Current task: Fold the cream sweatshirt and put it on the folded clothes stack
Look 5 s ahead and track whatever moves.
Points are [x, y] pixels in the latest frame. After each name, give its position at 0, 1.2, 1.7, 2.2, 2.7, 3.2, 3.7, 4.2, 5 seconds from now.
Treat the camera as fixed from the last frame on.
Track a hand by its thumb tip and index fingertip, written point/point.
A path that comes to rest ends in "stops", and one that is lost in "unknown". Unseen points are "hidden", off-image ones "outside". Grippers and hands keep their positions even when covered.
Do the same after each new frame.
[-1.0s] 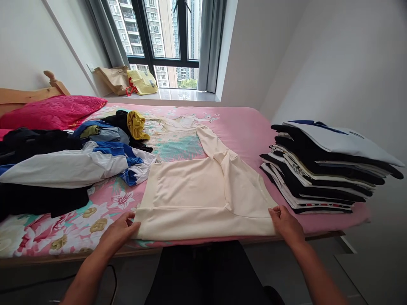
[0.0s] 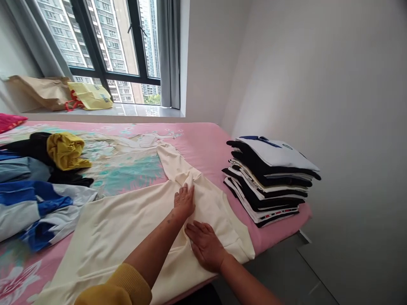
cream sweatshirt: [159, 233] [175, 253] [170, 242] [164, 245] [166, 243] [167, 244] [156, 262] [163, 240] [161, 241]
left hand: [195, 201]/[193, 185] [220, 208]/[228, 197] [106, 262]/[117, 255] [107, 261]/[110, 257] [80, 291]/[77, 296] [79, 282]/[71, 292] [87, 299]/[109, 277] [115, 288]/[108, 261] [124, 302]/[124, 264]
right hand: [193, 246]/[185, 229] [195, 249]/[191, 244] [192, 258]/[191, 237] [190, 262]/[191, 237] [199, 278]/[199, 251] [223, 287]/[220, 263] outside/[176, 296] [194, 246]/[197, 227] [171, 290]/[170, 251]

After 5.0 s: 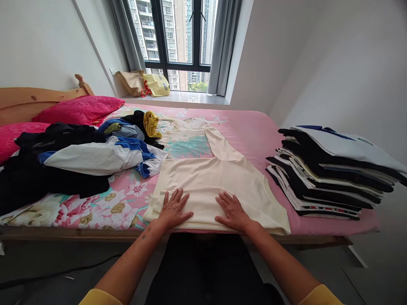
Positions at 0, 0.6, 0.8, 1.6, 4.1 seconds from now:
left hand: [190, 214]/[188, 196] [166, 211]/[176, 206] [164, 220]/[174, 213] [180, 211]/[181, 198] [173, 208]/[176, 198]
right hand: [218, 219]/[217, 199] [265, 223]/[255, 214] [272, 227]/[259, 217] [219, 210]/[216, 199] [290, 217]/[291, 222]

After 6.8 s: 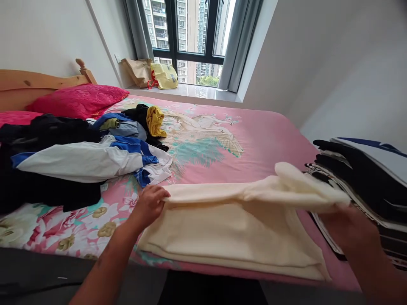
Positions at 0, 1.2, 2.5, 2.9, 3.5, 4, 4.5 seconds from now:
cream sweatshirt: [232, 225] [238, 231] [237, 239] [236, 234] [279, 268] [237, 232] [233, 228]
left hand: [162, 199]/[170, 197] [165, 191]/[164, 183] [223, 258]/[243, 239] unknown
right hand: [332, 208]/[321, 205] [328, 238]/[326, 231] outside/[273, 302] outside [322, 298]/[316, 283] [303, 282]/[297, 270] [225, 243]/[228, 221]

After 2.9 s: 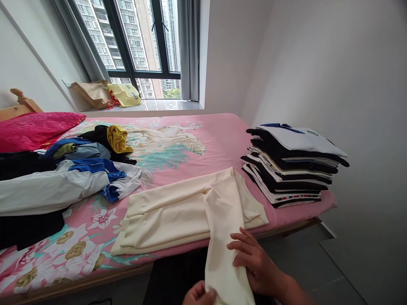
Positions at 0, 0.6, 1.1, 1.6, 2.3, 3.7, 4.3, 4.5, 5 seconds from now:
cream sweatshirt: [194, 213] [195, 211] [195, 211] [196, 211] [195, 213] [188, 213] [188, 212] [186, 213] [191, 212]
right hand: [246, 264]/[237, 267] [252, 235]/[248, 227] [242, 230]/[239, 224] [189, 225]/[188, 207] [203, 215]/[198, 200] [228, 172]/[229, 173] [232, 170]/[231, 171] [217, 171]/[214, 170] [216, 177]/[214, 172]

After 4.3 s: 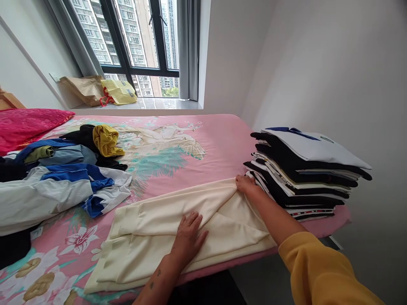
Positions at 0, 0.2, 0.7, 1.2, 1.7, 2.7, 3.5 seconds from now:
cream sweatshirt: [184, 230] [181, 233] [188, 232] [189, 231] [193, 231] [197, 239] [195, 241]
left hand: [201, 228]/[202, 217] [190, 213]/[196, 205] [183, 216]/[181, 204] [181, 215]/[172, 200] [181, 219]/[172, 202] [96, 260]/[102, 246] [97, 261]/[104, 245]
right hand: [235, 179]/[233, 180] [218, 181]/[215, 179] [217, 188]/[215, 181] [202, 205]/[206, 196] [206, 206]/[213, 193] [124, 236]/[124, 230] [119, 240]/[124, 226]

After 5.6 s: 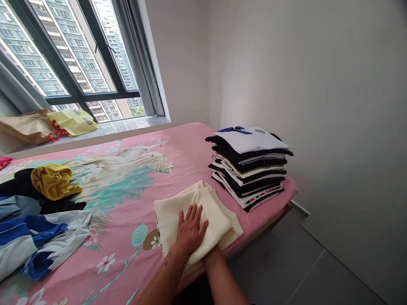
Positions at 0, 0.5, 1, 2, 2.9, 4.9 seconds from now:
cream sweatshirt: [194, 222] [196, 221] [197, 222] [196, 230] [195, 228] [174, 245]
left hand: [205, 221]/[202, 206] [209, 213]/[203, 200] [210, 205]/[205, 195] [193, 204]/[187, 193] [193, 245]/[178, 226] [143, 272]/[134, 261]

